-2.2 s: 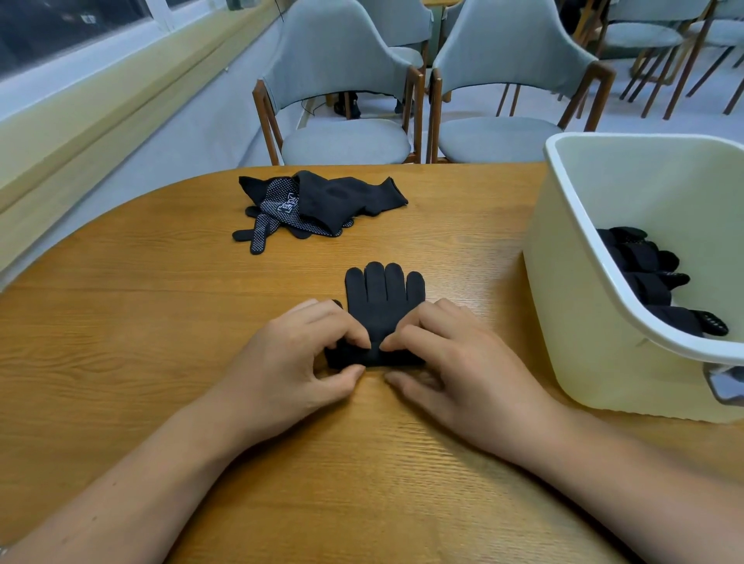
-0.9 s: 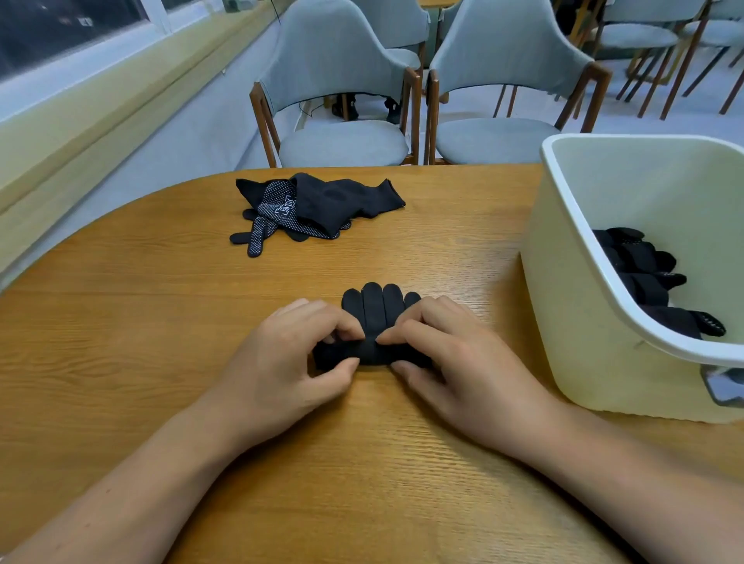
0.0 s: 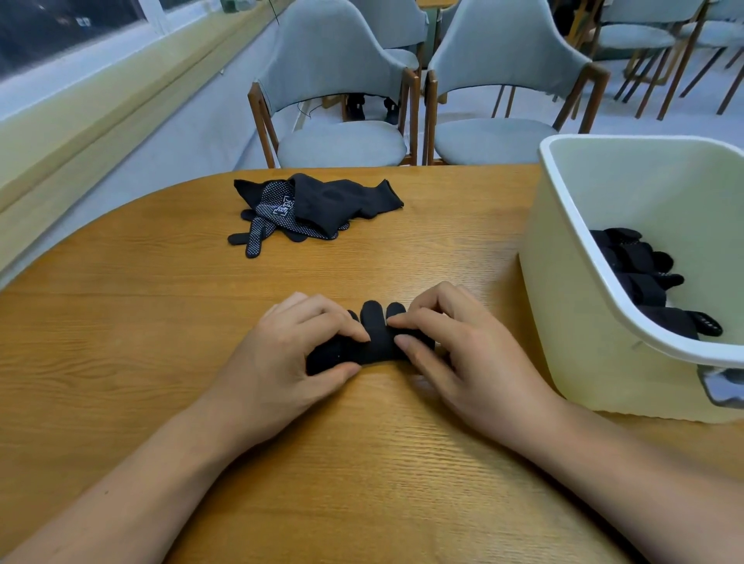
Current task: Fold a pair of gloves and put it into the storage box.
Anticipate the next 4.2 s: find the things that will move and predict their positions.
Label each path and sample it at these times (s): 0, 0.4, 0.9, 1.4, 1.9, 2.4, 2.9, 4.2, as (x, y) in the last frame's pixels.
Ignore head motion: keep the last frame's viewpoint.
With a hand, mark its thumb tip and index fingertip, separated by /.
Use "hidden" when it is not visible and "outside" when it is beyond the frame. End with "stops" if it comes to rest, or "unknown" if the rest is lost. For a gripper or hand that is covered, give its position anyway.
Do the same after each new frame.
pair of black gloves: (374, 341) (369, 350) (372, 336) (376, 329) (377, 319) (372, 318) (383, 249) (718, 343)
left hand: (356, 368)/(368, 340) (347, 362)/(357, 342) (338, 333)/(345, 322) (362, 352)/(358, 307) (362, 340)/(366, 296) (358, 332)/(361, 293) (363, 266)/(375, 205) outside
right hand: (405, 338)/(396, 319) (394, 363)/(393, 335) (399, 337)/(406, 323) (409, 331)/(412, 315) (404, 331)/(403, 296) (395, 327)/(385, 295) (419, 272)/(410, 247) outside

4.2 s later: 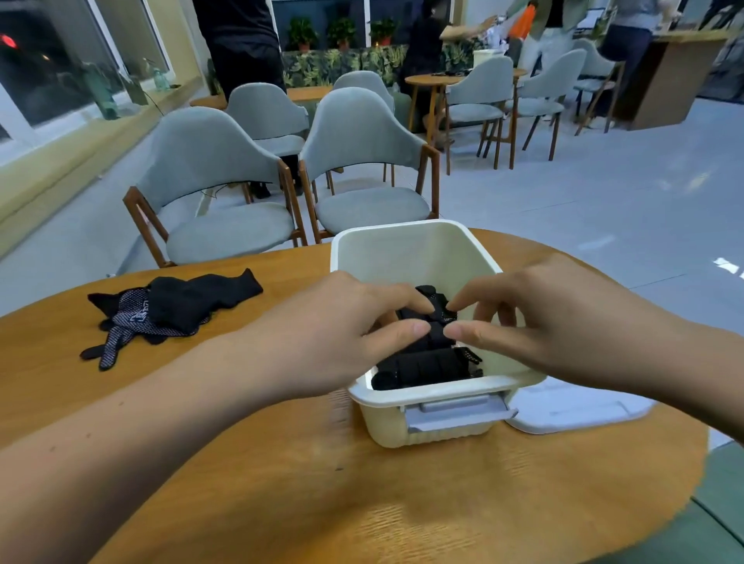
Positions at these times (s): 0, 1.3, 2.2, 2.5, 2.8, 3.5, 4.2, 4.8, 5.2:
black glove with dotted palm: (207, 292) (207, 292) (245, 289) (242, 291) (223, 298) (176, 270) (203, 332) (259, 377) (263, 389)
left hand: (426, 318)/(436, 296) (159, 364)/(168, 364) (226, 292)/(257, 275) (231, 289)/(248, 283) (219, 290)/(220, 284) (139, 242)/(140, 232) (175, 312)/(179, 307) (234, 418)/(244, 402) (245, 448)/(260, 429)
right hand: (447, 328)/(442, 313) (162, 380)/(173, 363) (229, 391)/(229, 382) (227, 392)/(228, 385) (228, 394)/(230, 387) (224, 397)/(226, 391) (241, 332)/(186, 396) (268, 319)/(204, 364) (270, 313)/(219, 353)

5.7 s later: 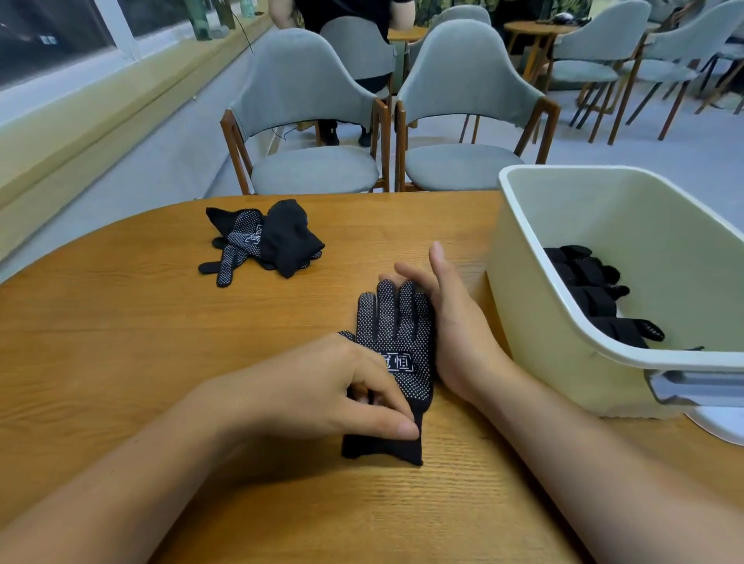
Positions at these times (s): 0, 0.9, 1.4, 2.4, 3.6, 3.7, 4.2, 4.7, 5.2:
black glove with dotted palm: (396, 370) (386, 385) (386, 385) (386, 385) (386, 385) (386, 385) (386, 385) (386, 385) hidden
black glove with dotted palm: (289, 237) (289, 237) (284, 227) (281, 252) (375, 297) (384, 310) (389, 358) (389, 384) (390, 389)
left hand: (408, 427)/(413, 415) (285, 269)/(274, 256) (290, 248)/(283, 236) (259, 144)/(263, 154) (351, 256)/(362, 256) (354, 290)/(363, 289) (365, 407)/(381, 397) (372, 451)/(390, 433) (387, 470)/(393, 447)
right hand: (430, 238)/(392, 264) (411, 269)/(383, 275) (413, 270)/(383, 284) (437, 270)/(375, 317) (452, 197)/(339, 267) (447, 206)/(354, 263) (425, 246)/(367, 295) (431, 260)/(372, 302) (429, 258)/(379, 288)

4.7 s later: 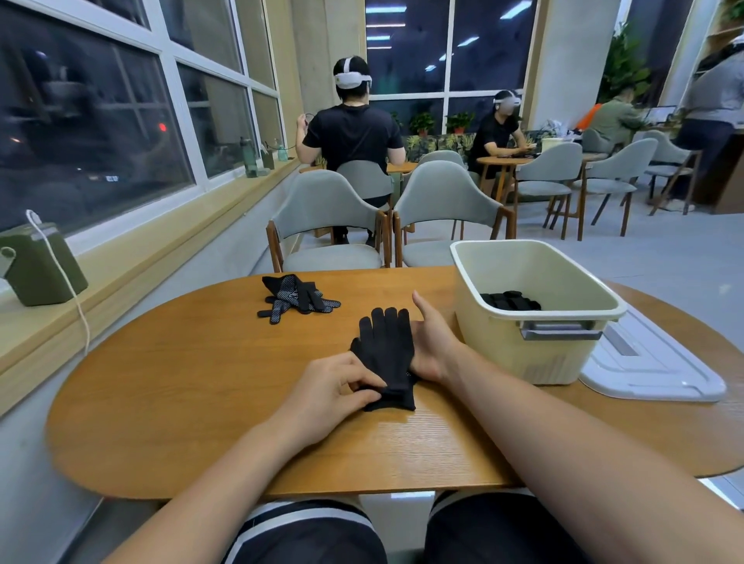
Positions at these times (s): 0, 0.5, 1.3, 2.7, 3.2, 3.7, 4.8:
black glove with dotted palm: (386, 352) (386, 356) (385, 368) (384, 370) (380, 376) (379, 374) (385, 377)
left hand: (376, 393)/(387, 381) (386, 401)/(389, 391) (343, 345)/(346, 342) (350, 337)/(351, 342) (360, 341)/(357, 346) (367, 335)/(361, 337) (383, 328)/(378, 331)
right hand: (410, 289)/(376, 323) (408, 287)/(381, 314) (401, 365)/(398, 355) (378, 412)/(389, 417) (375, 419)/(386, 424) stops

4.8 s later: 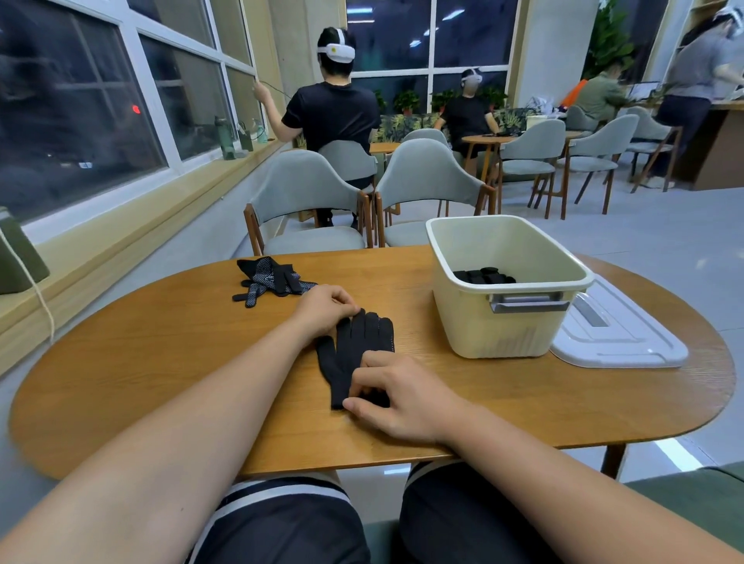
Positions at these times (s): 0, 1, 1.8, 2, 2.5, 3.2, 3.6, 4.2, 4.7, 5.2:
left hand: (359, 308)/(353, 311) (364, 336)/(366, 325) (363, 335)/(364, 324) (366, 338)/(366, 326) (365, 338)/(366, 325) (364, 339)/(365, 326) (364, 339)/(365, 325) (363, 341)/(364, 325) (362, 338)/(363, 324) (360, 396)/(361, 377)
right hand: (344, 400)/(357, 399) (385, 339)/(396, 344) (381, 341)/(393, 347) (390, 343)/(394, 348) (379, 323)/(381, 326) (379, 323)/(377, 324) (378, 319)/(379, 321) (380, 311)/(382, 296) (382, 301)/(376, 298) (392, 350)/(390, 351)

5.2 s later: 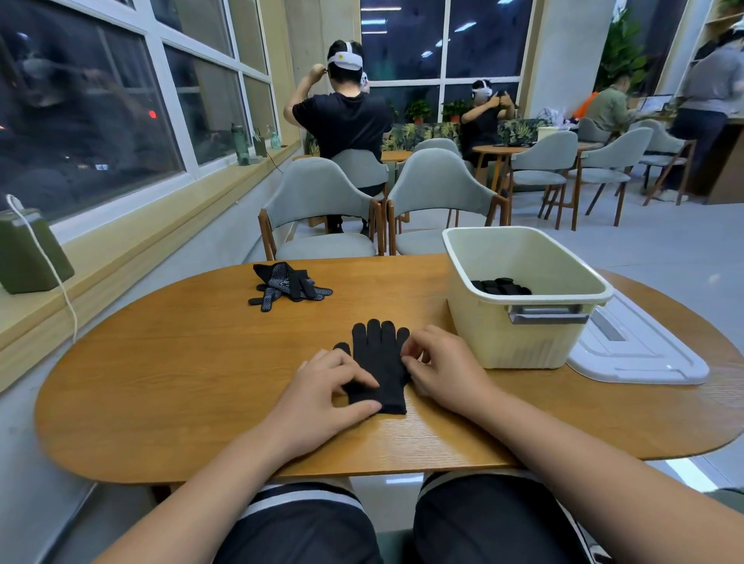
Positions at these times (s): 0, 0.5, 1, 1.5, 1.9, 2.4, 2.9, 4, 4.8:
left hand: (378, 404)/(378, 385) (371, 411)/(375, 398) (371, 412)/(374, 398) (366, 404)/(370, 393) (368, 412)/(371, 384) (361, 393)/(361, 398) (364, 409)/(369, 398) (354, 389)/(363, 387) (358, 389)/(356, 395)
right hand: (408, 359)/(407, 360) (408, 376)/(400, 371) (417, 381)/(402, 378) (387, 416)/(381, 387) (388, 401)/(389, 393) (390, 390)/(395, 395) (391, 408)/(386, 398) (391, 381)/(388, 380) (387, 390)/(386, 389)

